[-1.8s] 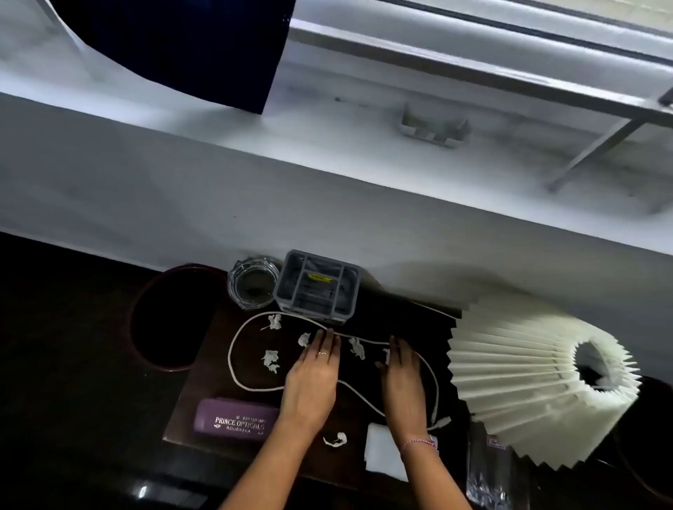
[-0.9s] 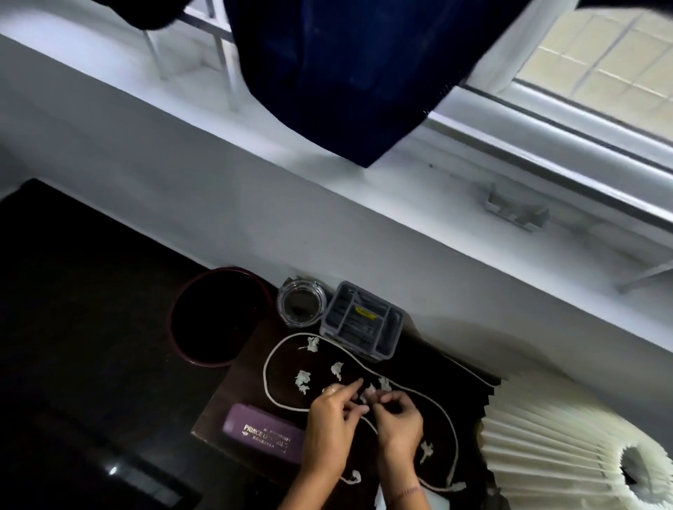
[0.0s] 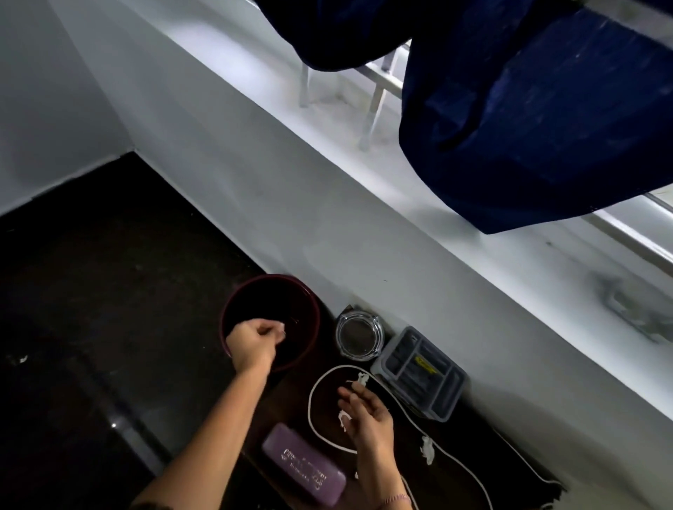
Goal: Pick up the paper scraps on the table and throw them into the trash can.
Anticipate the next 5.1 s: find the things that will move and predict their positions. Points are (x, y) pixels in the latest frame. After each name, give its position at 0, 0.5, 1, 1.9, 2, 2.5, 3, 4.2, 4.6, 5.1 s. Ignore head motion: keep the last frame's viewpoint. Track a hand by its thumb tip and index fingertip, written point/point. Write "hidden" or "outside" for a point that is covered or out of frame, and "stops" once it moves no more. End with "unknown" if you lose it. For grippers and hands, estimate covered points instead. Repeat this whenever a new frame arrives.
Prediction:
crumpled white paper scrap: hidden hidden (376, 415) (303, 369) (296, 364) (276, 331) (277, 339) stops
crumpled white paper scrap: (427, 450) (427, 450) (427, 450) (427, 450) (427, 450) (427, 450) (427, 450) (328, 391) (285, 357) (266, 320)
left hand: (279, 333)/(282, 328) (275, 321)/(267, 309) (287, 356)/(284, 350) (310, 373)/(307, 371) (302, 369)/(300, 367) (270, 308)/(271, 324) (299, 362)/(303, 372) (338, 391)/(333, 400) (287, 361)/(287, 358) (264, 336)/(262, 348)
right hand: (350, 397)/(348, 386) (377, 406)/(372, 395) (376, 417)/(373, 394) (302, 371)/(309, 353) (300, 370)/(306, 349) (332, 371)/(331, 355) (384, 424)/(376, 403) (344, 413)/(343, 414) (320, 392)/(316, 385) (336, 392)/(340, 383)

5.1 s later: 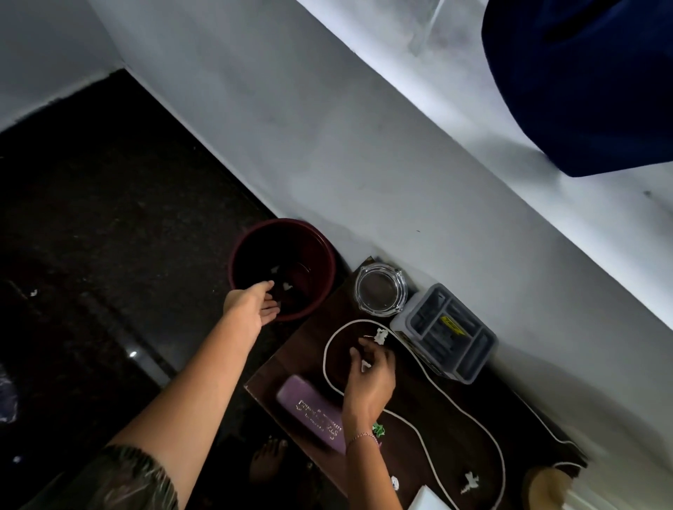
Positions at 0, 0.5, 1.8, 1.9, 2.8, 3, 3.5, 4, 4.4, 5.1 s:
crumpled white paper scrap: (365, 366) (353, 376) (294, 272) (296, 276) (304, 274) stops
twisted white paper scrap: (470, 482) (470, 482) (470, 482) (470, 482) (471, 480) (471, 479) (428, 438) (381, 392) (307, 287) hidden
left hand: (277, 286)/(274, 298) (288, 309)/(284, 309) (291, 260)/(286, 267) (285, 256)/(282, 264) (367, 375)/(364, 375) (382, 385)/(377, 384) (403, 400)/(401, 404) (370, 387)/(377, 386) (307, 287)/(309, 285) (328, 322)/(329, 321)
right hand: (353, 348)/(358, 339) (361, 364)/(355, 356) (363, 368)/(382, 344) (365, 365)/(383, 343) (459, 469)/(473, 452) (470, 486)/(472, 459) (458, 458)/(462, 451) (386, 393)/(389, 389) (361, 361)/(358, 346) (383, 363)/(378, 335)

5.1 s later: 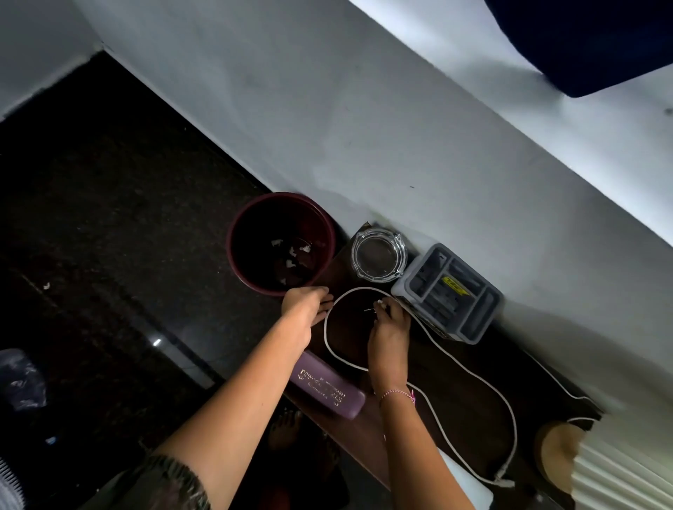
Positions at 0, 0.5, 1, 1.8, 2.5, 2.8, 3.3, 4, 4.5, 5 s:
white paper scrap with thin tail: (380, 306) (361, 315) (291, 261) hidden hidden hidden hidden hidden hidden hidden
green and white paper scrap: hidden hidden hidden hidden (381, 393) (377, 359) (288, 262) (275, 246) hidden hidden
left hand: (325, 291)/(328, 291) (332, 304)/(334, 309) (291, 267)/(292, 262) (313, 323)/(320, 329) (331, 343)/(337, 350) (326, 337)/(328, 335) (284, 268)/(282, 264) (269, 251)/(268, 245) (322, 332)/(327, 326) (349, 376)/(353, 367)
right hand: (385, 329)/(379, 302) (365, 317)/(360, 315) (301, 275)/(296, 253) (378, 361)/(382, 352) (379, 398)/(382, 389) (376, 363)/(385, 364) (290, 269)/(290, 257) (313, 257)/(309, 237) (386, 349)/(382, 337) (379, 438)/(402, 435)

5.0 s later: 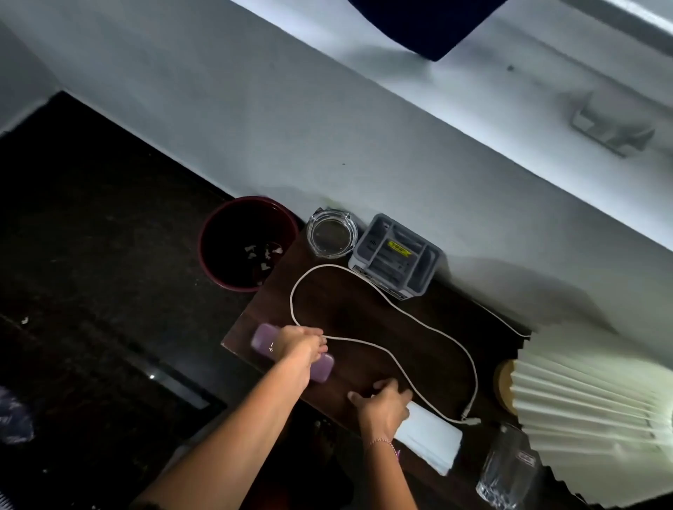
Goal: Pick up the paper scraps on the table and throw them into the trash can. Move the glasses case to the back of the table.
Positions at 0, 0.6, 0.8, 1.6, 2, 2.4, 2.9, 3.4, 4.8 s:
purple glasses case: (292, 353) (292, 353) (292, 353) (292, 353) (292, 353) (292, 353) (295, 354) (401, 349) (458, 319)
curled white paper scrap: hidden (335, 320) (303, 291) (236, 224) hidden hidden hidden hidden hidden
left hand: (316, 340)/(320, 334) (319, 310)/(319, 315) (301, 295)/(301, 291) (223, 239)/(220, 223) (231, 279)/(242, 264) (239, 329)/(249, 314) (247, 342)/(252, 331) (365, 338)/(366, 318) (431, 347)/(440, 311)
right hand: (351, 394)/(373, 390) (339, 317)/(344, 320) (304, 293)/(306, 289) (280, 280)/(269, 249) (309, 297)/(300, 272) (349, 358)/(355, 350) (336, 370)/(340, 364) (440, 372)/(451, 366) (460, 369)/(477, 334)

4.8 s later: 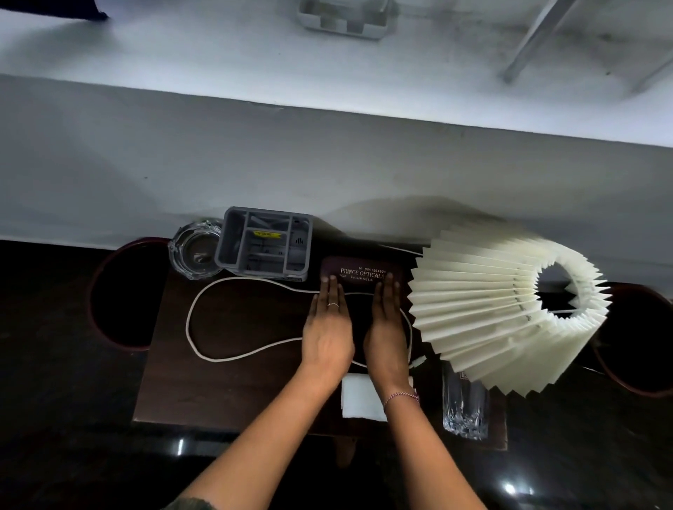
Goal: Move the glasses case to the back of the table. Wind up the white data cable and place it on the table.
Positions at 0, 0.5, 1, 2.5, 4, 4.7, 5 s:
purple glasses case: (361, 273) (364, 250) stops
white data cable: (300, 290) (300, 290) (300, 290) (279, 289) (236, 292) (205, 308) (197, 309)
left hand: (341, 317)/(336, 277) (341, 291)/(334, 255) (339, 312)/(343, 271) (307, 353)/(312, 355) (139, 323)/(173, 317) (124, 318)/(129, 291) (114, 328)/(135, 315)

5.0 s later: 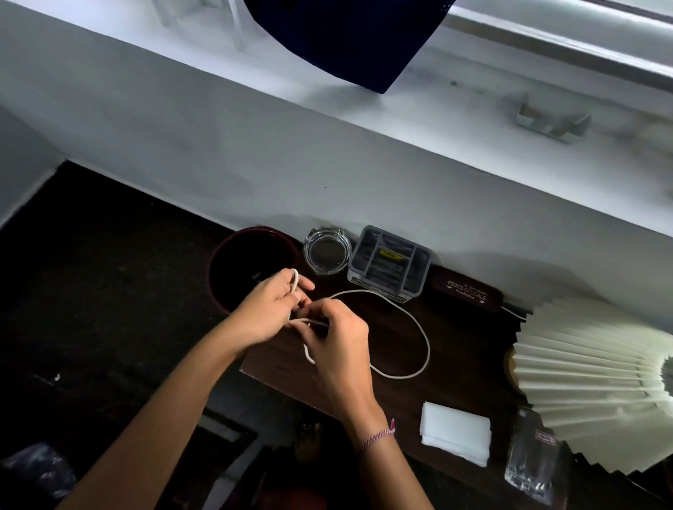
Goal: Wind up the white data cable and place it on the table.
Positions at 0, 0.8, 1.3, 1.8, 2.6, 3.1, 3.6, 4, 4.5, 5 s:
white data cable: (339, 297) (307, 309) (300, 307) (278, 298) (310, 325) (316, 315) (298, 294) (297, 293) (300, 319) (325, 287)
left hand: (299, 291)/(313, 286) (309, 276)/(327, 271) (302, 251)/(321, 249) (283, 276)/(303, 288) (321, 321)/(338, 328) (322, 284)/(352, 291) (292, 258)/(319, 260) (298, 267)/(322, 274) (308, 293)/(332, 323) (324, 252)/(362, 266)
right hand: (288, 319)/(298, 312) (305, 297)/(292, 306) (295, 309)/(290, 301) (279, 303)/(282, 298) (306, 291)/(312, 292) (318, 300)/(307, 299) (301, 314)/(299, 311) (284, 299)/(296, 296) (307, 284)/(321, 289) (335, 292)/(322, 309)

